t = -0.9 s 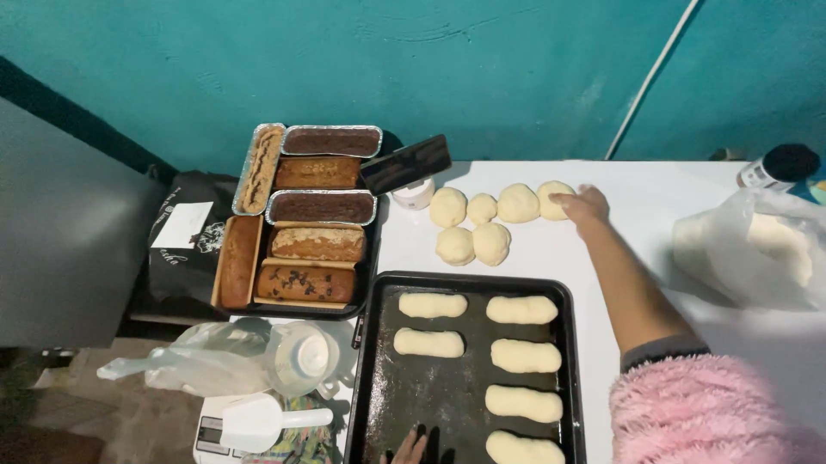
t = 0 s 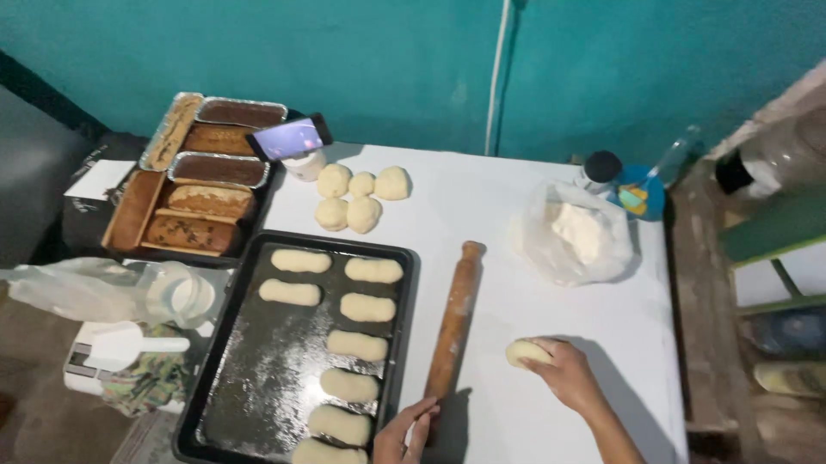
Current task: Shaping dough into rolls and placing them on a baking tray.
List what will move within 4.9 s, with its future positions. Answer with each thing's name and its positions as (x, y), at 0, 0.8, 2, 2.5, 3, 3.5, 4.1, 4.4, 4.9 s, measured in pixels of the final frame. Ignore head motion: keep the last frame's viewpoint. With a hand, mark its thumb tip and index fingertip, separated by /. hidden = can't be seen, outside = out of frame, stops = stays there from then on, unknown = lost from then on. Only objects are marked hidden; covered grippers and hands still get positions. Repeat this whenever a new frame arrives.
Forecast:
pale dough piece: (528, 353) (553, 367) (546, 368) (544, 373) (549, 376) (549, 376) (549, 376) (549, 376) (542, 369)
left hand: (425, 418)/(430, 403) (491, 428)/(494, 410) (460, 412)/(465, 397) (443, 413)/(431, 383) (452, 429)/(437, 396) (430, 435)/(430, 414) (446, 438)/(448, 421) (438, 451)/(430, 427) (454, 417)/(439, 383)
right hand: (523, 358)/(521, 342) (540, 382)/(543, 359) (516, 383)/(540, 349) (512, 396)/(538, 353) (581, 235)/(578, 219) (585, 275)/(588, 262) (598, 318)/(606, 301) (620, 244)/(630, 224) (515, 387)/(546, 345)

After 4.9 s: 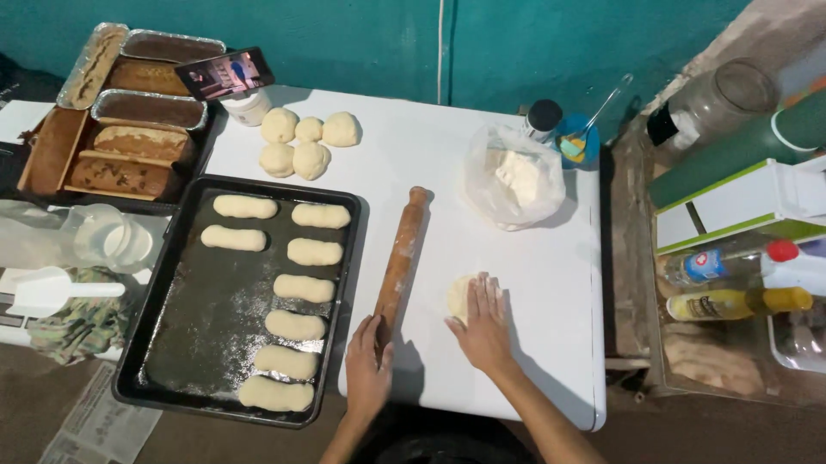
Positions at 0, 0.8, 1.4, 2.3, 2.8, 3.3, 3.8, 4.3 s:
pale dough piece: (471, 300) (473, 306) (491, 302) (474, 310) (479, 321) (471, 310) stops
wooden rolling pin: (399, 271) (399, 271) (399, 271) (403, 268) (427, 306) (476, 318) (476, 264) (472, 292)
left hand: (388, 346)/(375, 316) (384, 347)/(373, 320) (397, 330)/(370, 306) (408, 332)/(375, 309) (395, 364)/(369, 339) (442, 324)/(432, 281) (438, 206)/(428, 201) (448, 288)/(427, 249)
right hand: (447, 320)/(475, 280) (479, 302)/(485, 290) (489, 296)/(498, 284) (446, 333)/(464, 293) (482, 359)/(490, 323) (514, 336)/(543, 295) (544, 228)/(541, 232) (498, 304)/(517, 267)

